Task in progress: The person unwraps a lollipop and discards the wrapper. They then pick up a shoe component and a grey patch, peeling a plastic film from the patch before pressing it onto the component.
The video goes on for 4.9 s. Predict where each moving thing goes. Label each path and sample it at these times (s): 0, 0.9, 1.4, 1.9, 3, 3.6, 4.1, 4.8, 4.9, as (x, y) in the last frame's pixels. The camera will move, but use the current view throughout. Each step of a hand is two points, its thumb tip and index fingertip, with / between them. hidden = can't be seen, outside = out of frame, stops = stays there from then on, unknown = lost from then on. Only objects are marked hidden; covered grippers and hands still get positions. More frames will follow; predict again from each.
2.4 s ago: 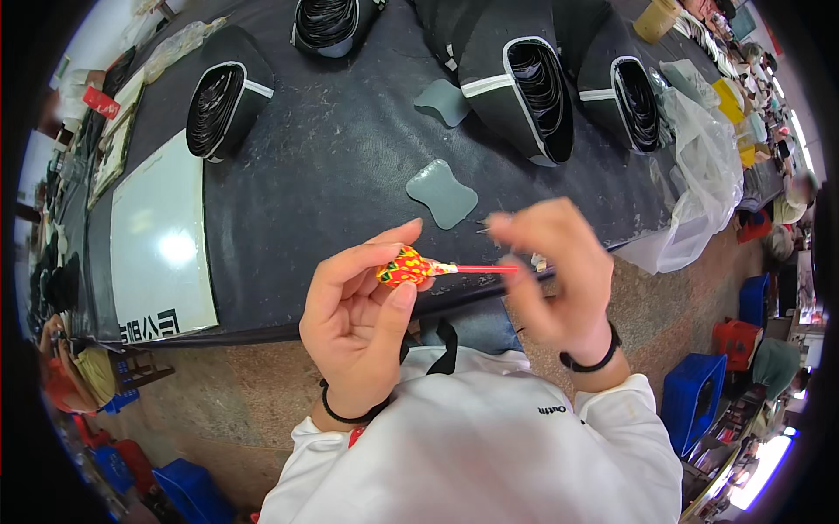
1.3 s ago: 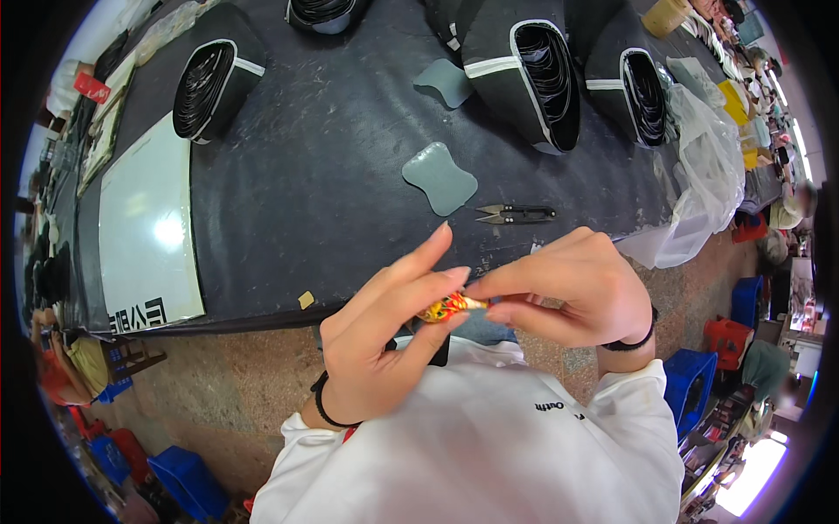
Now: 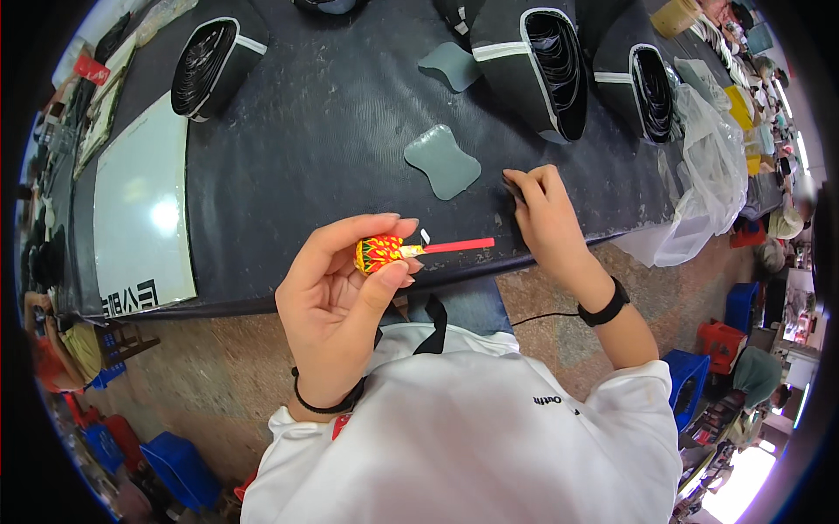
red lollipop on a red stick: (400, 252) (439, 318) (438, 314) (439, 310) (431, 298) (424, 306) (422, 280) (459, 263) (457, 272)
red and yellow lollipop wrapper: (380, 253) (421, 318) (420, 313) (421, 305) (424, 297) (410, 305) (406, 293) (441, 275) (442, 284)
black thread snips: (513, 191) (518, 299) (519, 300) (505, 303) (504, 330) (584, 212) (531, 207) (511, 190) (511, 190)
left hand: (399, 267)/(389, 219) (438, 326)/(442, 274) (444, 329)/(440, 265) (427, 316)/(442, 251) (458, 313)/(443, 288) (435, 322)/(446, 287) (429, 307)/(410, 256) (447, 295)/(445, 264) (438, 295)/(438, 261)
right hand: (522, 200)/(512, 173) (536, 312)/(523, 265) (529, 308)/(518, 270) (522, 316)/(516, 281) (495, 293)/(490, 281) (525, 236)/(519, 233) (513, 211)/(517, 194) (471, 277)/(461, 265) (467, 277)/(458, 265)

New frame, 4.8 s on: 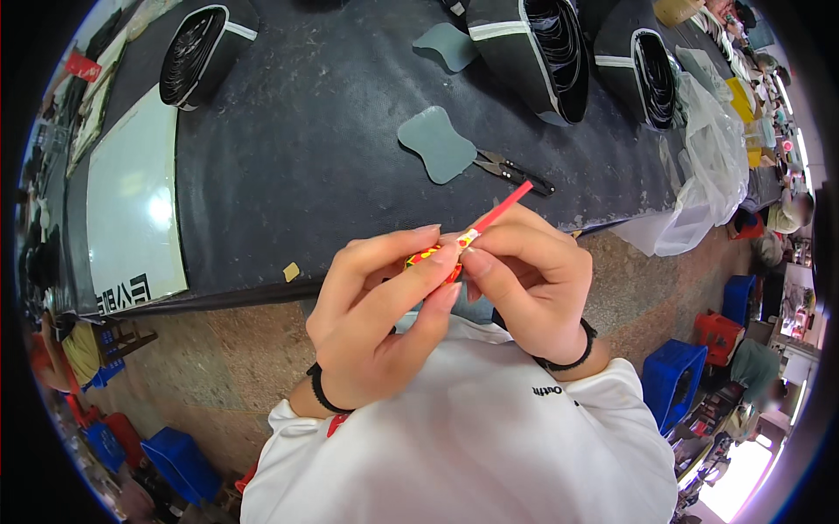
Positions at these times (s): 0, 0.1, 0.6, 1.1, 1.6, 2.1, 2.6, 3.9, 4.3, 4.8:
red lollipop on a red stick: (456, 249) (454, 258) (462, 257) (452, 227) (432, 252) (434, 258) (435, 248) (459, 265) (418, 257) (440, 271)
red and yellow lollipop wrapper: (437, 262) (438, 271) (452, 263) (456, 240) (436, 264) (444, 271) (449, 259) (463, 274) (432, 258) (455, 273)
left hand: (443, 283)/(440, 249) (434, 283)/(433, 247) (438, 280)/(446, 265) (437, 269)/(432, 223) (410, 244)/(411, 232) (403, 249)/(406, 240) (420, 246)/(414, 239) (420, 272)/(416, 271) (438, 261)/(411, 243) (438, 280)/(425, 270)
right hand: (469, 263)/(458, 250) (464, 263)/(455, 251) (465, 262)/(459, 250) (444, 264)/(445, 192) (438, 274)/(437, 213) (471, 258)/(429, 231) (435, 286)/(433, 220) (495, 250)/(454, 251) (450, 272)/(430, 241) (444, 299)/(446, 248)

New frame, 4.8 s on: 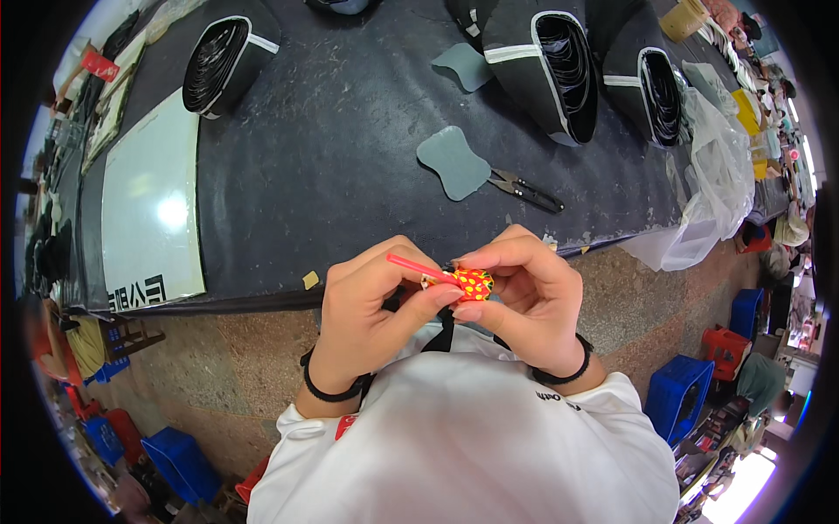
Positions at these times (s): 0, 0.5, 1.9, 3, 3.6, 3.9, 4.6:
red lollipop on a red stick: (456, 282) (462, 290) (457, 286) (472, 303) (475, 291) (444, 284) (448, 274)
red and yellow lollipop wrapper: (471, 284) (473, 287) (461, 282) (465, 309) (468, 292) (452, 298) (449, 283)
left hand: (455, 291)/(443, 281) (454, 300)/(457, 294) (446, 295)/(457, 288) (441, 296)/(469, 308) (447, 294)/(464, 305) (391, 267)/(426, 285) (418, 265)/(424, 256)
right hand: (459, 308)/(463, 261) (490, 283)/(466, 262) (485, 280)/(488, 263) (475, 330)/(489, 316) (477, 314)/(482, 302) (494, 331)/(503, 309) (457, 306)/(465, 305)

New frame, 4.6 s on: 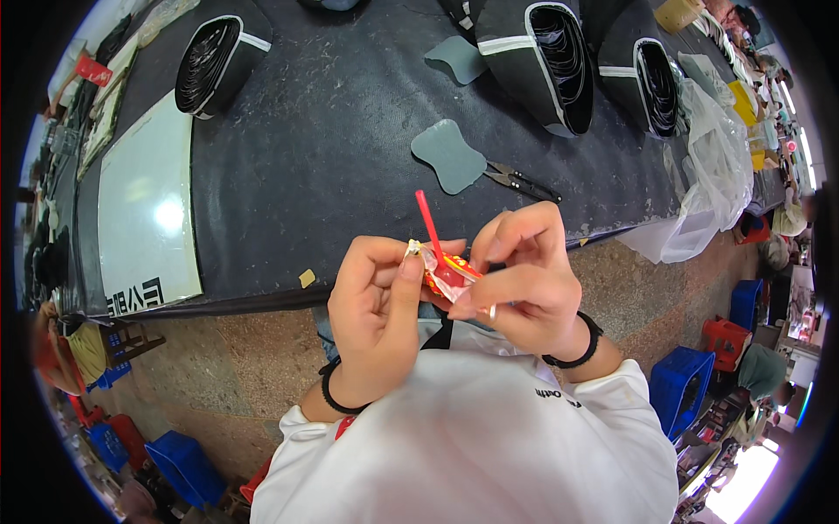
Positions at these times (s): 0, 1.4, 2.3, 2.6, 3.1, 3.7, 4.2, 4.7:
red lollipop on a red stick: (444, 269) (459, 246) (457, 254) (461, 253) (411, 249) (412, 282) (402, 260) (434, 269)
red and yellow lollipop wrapper: (446, 278) (446, 236) (440, 256) (446, 244) (410, 240) (424, 276) (419, 257) (435, 251)
left hand: (414, 261)/(420, 251) (442, 261)/(412, 237) (396, 238)/(399, 237) (394, 244)/(415, 205) (370, 229)/(393, 220) (389, 243)/(416, 244) (382, 233)/(389, 218) (398, 244)/(420, 234)
right hand: (455, 301)/(463, 300) (463, 255)/(493, 240) (510, 247)/(514, 243) (490, 271)/(519, 263) (449, 269)/(449, 254) (456, 301)/(438, 319) (435, 292)/(445, 241) (467, 257)/(465, 245)

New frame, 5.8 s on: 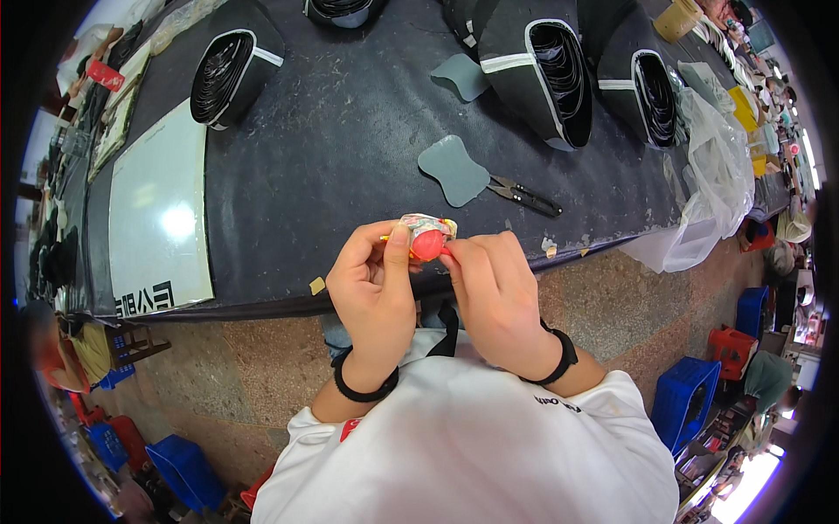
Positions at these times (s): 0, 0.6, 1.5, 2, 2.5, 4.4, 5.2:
red lollipop on a red stick: (430, 245) (450, 287) (454, 384) (517, 441) (588, 495) hidden hidden
red and yellow lollipop wrapper: (425, 227) (449, 252) (392, 236) (443, 263) (445, 268) hidden hidden
left hand: (402, 230)/(411, 226) (418, 240)/(441, 243) (351, 235)/(378, 212) (407, 241)/(433, 232) (429, 248)/(451, 235) unknown
right hand: (452, 260)/(455, 242) (461, 297)/(452, 294) (470, 373)/(448, 365) outside (496, 412)/(517, 349) unknown

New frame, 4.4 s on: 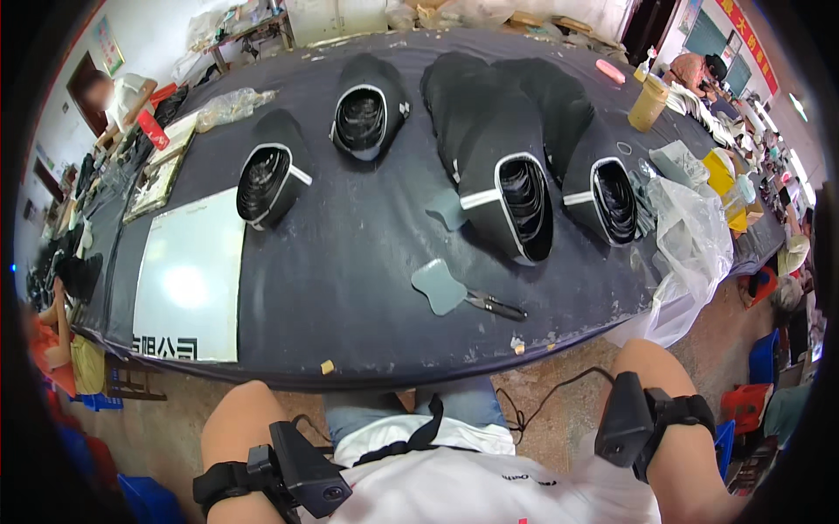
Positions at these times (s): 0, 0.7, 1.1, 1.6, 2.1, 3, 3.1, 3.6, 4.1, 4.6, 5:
grey patch with plastic film: (446, 208) (446, 208) (452, 189) (441, 189) (416, 183) (377, 254) (378, 255) (376, 240) (359, 248) (374, 264) (362, 274)
black shoe upper with white trim: hidden hidden (257, 201) (268, 196) (250, 208) (348, 201) (350, 201) (348, 203) (349, 221) (360, 226) (363, 234)

